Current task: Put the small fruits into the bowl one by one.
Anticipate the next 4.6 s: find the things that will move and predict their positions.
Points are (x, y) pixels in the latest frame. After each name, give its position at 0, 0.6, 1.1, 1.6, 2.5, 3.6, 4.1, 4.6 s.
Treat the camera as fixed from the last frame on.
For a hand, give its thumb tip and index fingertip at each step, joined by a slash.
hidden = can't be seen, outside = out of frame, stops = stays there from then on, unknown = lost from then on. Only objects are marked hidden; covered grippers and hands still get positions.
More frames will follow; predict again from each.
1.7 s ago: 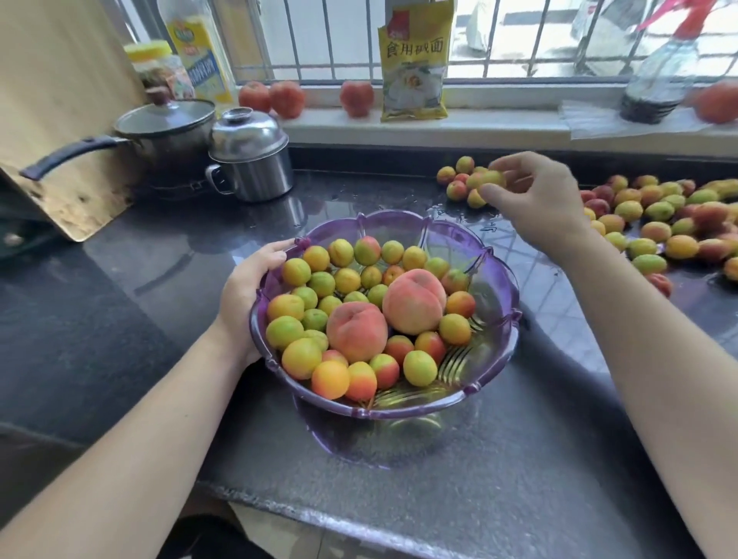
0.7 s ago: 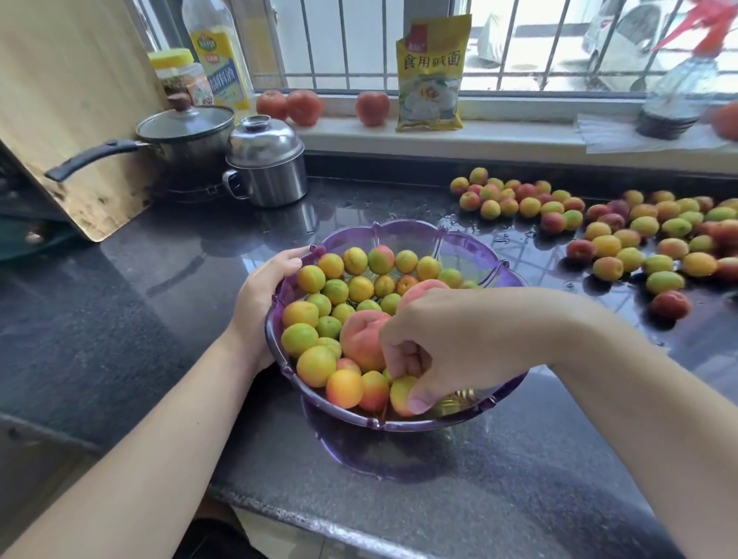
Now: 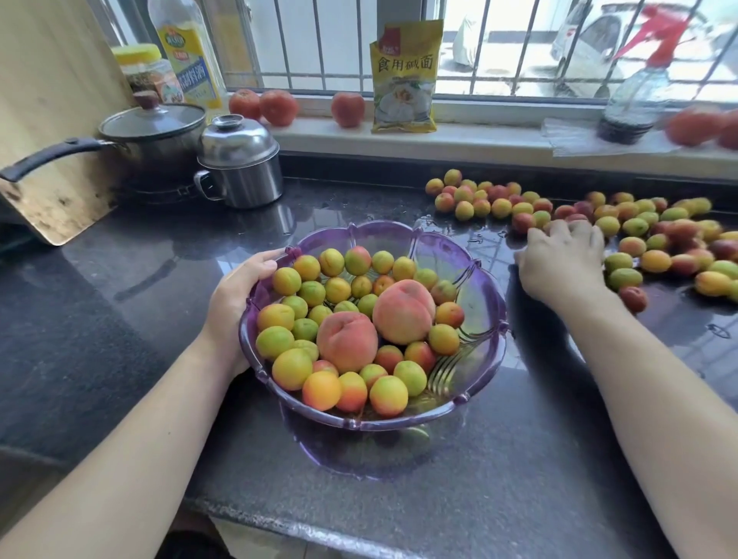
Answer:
purple plastic bowl: (374, 327) (373, 327) (374, 327) (372, 327) (409, 311) (436, 304) stops
red and yellow plum: (530, 241) (518, 234) (431, 317) (420, 385) (504, 357) stops
deep red plum: (633, 300) (633, 300) (633, 300) (633, 300) (633, 300) (528, 274) (449, 372) (453, 369)
left hand: (274, 263)/(301, 257) (275, 262)/(303, 253) (273, 260)/(303, 254) (273, 261)/(301, 253) (308, 263)/(325, 252) (333, 260)/(348, 247) stops
right hand: (526, 252)/(539, 243) (517, 242)/(511, 224) (438, 313)/(389, 315) (411, 401)/(415, 387) (653, 260)/(644, 258) (527, 275)/(517, 263) (434, 363)/(446, 360) (456, 337)/(440, 324)

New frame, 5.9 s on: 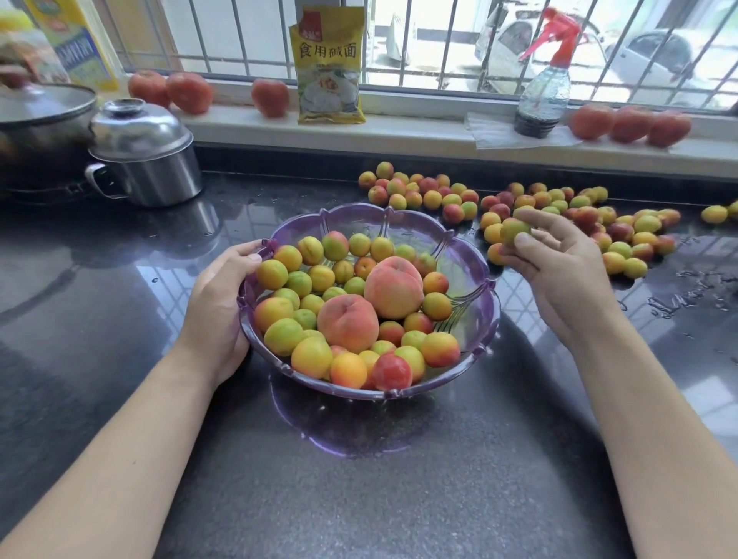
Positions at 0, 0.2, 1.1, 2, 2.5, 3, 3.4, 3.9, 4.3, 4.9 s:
purple plastic bowl: (369, 303) (369, 304) (369, 302) (371, 301) (363, 300) (309, 289) (312, 289) (321, 290) (324, 289) (329, 291)
green plum: (514, 232) (499, 229) (440, 320) (434, 330) (342, 348) stops
orange-yellow plum: (497, 254) (497, 254) (497, 254) (497, 254) (497, 254) (497, 254) (492, 251) (417, 235) (381, 316) (383, 343)
left hand: (252, 262)/(270, 251) (253, 263)/(270, 251) (255, 261)/(274, 250) (261, 257)/(280, 247) (242, 250)/(267, 238) (215, 240)/(263, 239) (216, 240)/(264, 241) (222, 246)/(270, 244) stops
right hand: (518, 239)/(514, 218) (497, 234)/(501, 216) (450, 329)/(410, 326) (453, 326)/(425, 322) (472, 242)/(454, 213) (515, 247)/(521, 236) (482, 254)/(505, 251) (414, 251)/(405, 210) (383, 323)/(366, 297) (372, 338)/(357, 332)

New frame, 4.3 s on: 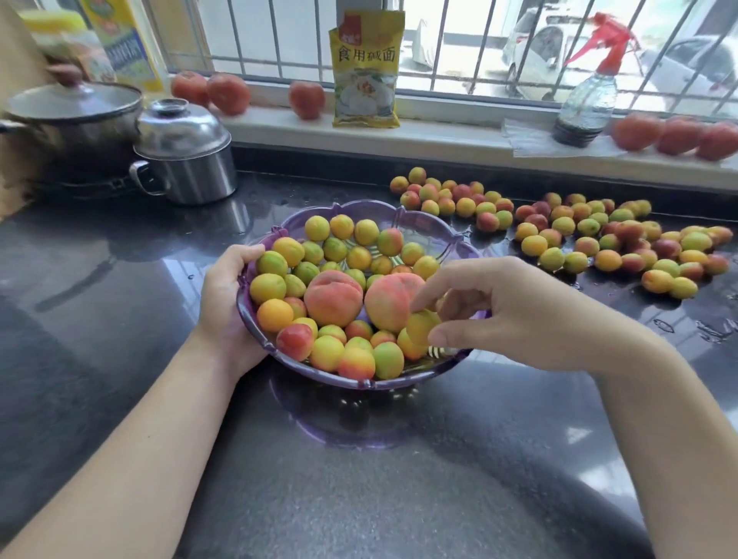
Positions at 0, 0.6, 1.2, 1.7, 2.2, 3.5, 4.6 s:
purple plastic bowl: (360, 295) (365, 297) (363, 297) (366, 297) (362, 297) (362, 297) (319, 274)
orange-yellow plum: (423, 327) (426, 355) (422, 357) (365, 333) stops
yellow-green plum: (552, 259) (552, 259) (552, 259) (552, 259) (552, 258) (445, 332) (392, 317)
left hand: (266, 245)/(315, 246) (267, 245)/(314, 247) (267, 245)/(313, 247) (269, 245)/(314, 247) (267, 246)/(310, 249) (269, 244)/(314, 247) (223, 228)/(246, 210)
right hand: (426, 335)/(410, 308) (413, 349)/(397, 342) (415, 351)/(399, 344) (561, 215)/(548, 214) (537, 258)/(557, 246) (441, 331)/(408, 330) (452, 178)/(439, 177)

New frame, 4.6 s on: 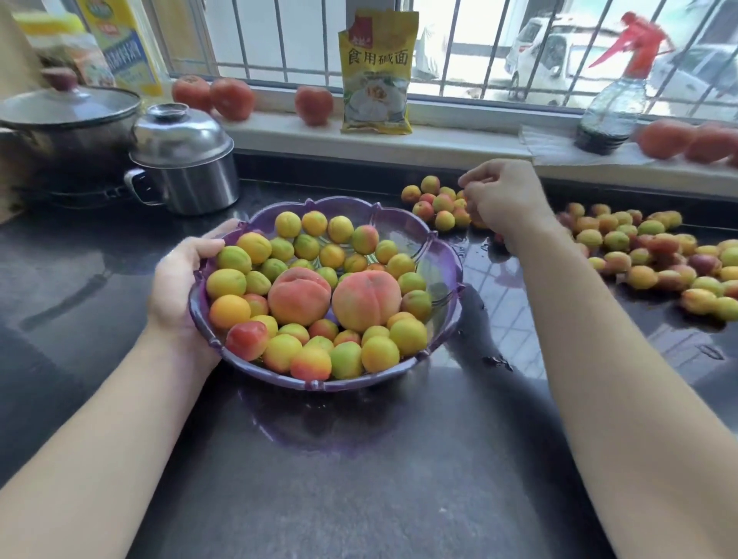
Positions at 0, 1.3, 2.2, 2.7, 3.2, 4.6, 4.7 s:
red-orange plum: hidden (383, 197) (389, 224) stops
golden yellow plum: (445, 221) (445, 221) (445, 221) (445, 221) (446, 221) (402, 234) (400, 239)
left hand: (221, 244)/(247, 223) (217, 228)/(244, 213) stops
right hand: (472, 187)/(457, 187) (392, 199)/(366, 192) (389, 233)/(375, 216) (469, 198)/(458, 191) (446, 227)/(445, 210) (400, 248)/(379, 228) (398, 255)/(383, 233)

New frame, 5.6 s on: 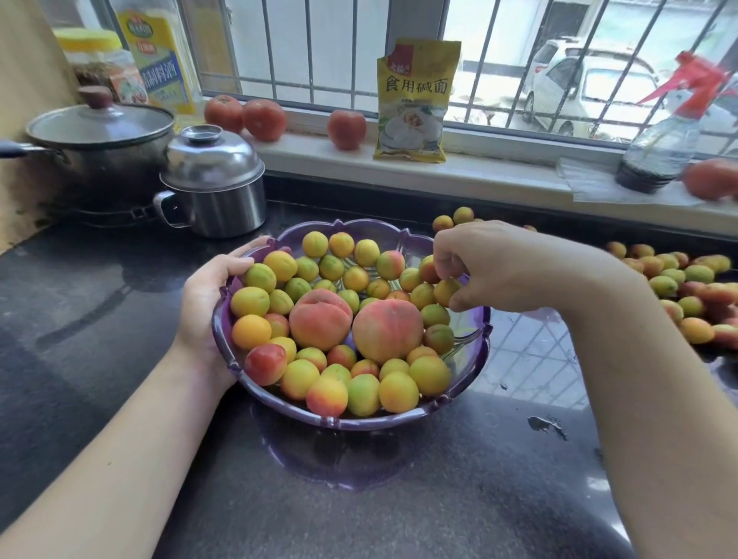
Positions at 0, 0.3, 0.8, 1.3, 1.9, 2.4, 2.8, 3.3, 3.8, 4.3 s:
yellow-green plum: (497, 253) (497, 253) (494, 252) (494, 211) (462, 310) stops
red and green plum: (471, 242) (471, 242) (471, 242) (471, 242) (471, 242) (471, 242) (471, 242) (471, 242) (469, 249) (479, 220)
right hand: (445, 305)/(448, 278) (523, 221)/(514, 218) (488, 258)/(504, 253) (490, 213)/(482, 201) (454, 318)/(456, 294) (451, 317)/(454, 298) (459, 317)/(456, 300) (505, 219)/(492, 218) (464, 258)/(470, 236) (464, 228)/(464, 202)

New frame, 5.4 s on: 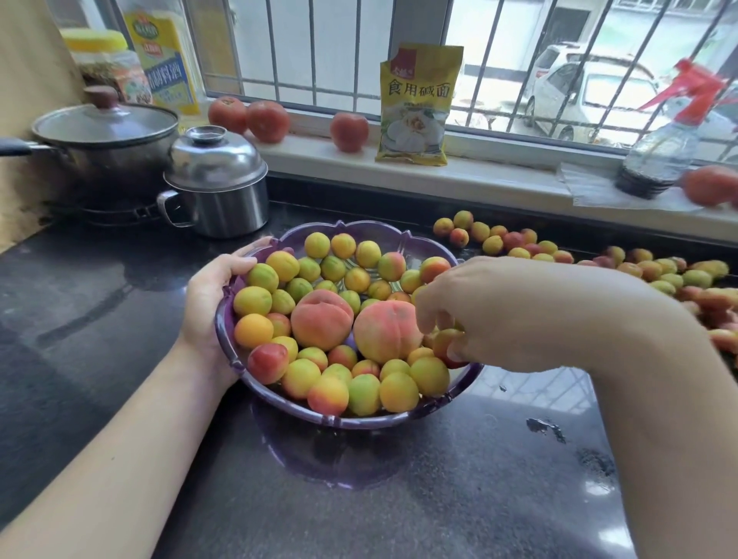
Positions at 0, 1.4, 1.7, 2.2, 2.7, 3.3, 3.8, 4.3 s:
purple plastic bowl: (352, 325) (352, 325) (352, 325) (372, 336) (394, 343) stops
red and green plum: (450, 347) (495, 366) stops
pink-red and yellow plum: hidden (541, 264) (509, 250) (439, 218) (443, 259) (440, 263) (438, 262) (445, 265)
left hand: (255, 261)/(284, 247) (253, 262)/(287, 245) (252, 260)/(283, 245) (268, 271)/(287, 253) (288, 277)/(303, 256) stops
right hand: (432, 338)/(415, 324) (542, 282)/(545, 270) (518, 226)/(507, 219) (440, 215)/(416, 204) (446, 261)/(419, 250) (435, 263)/(418, 253) (438, 258)/(413, 243) (559, 267)/(572, 255)

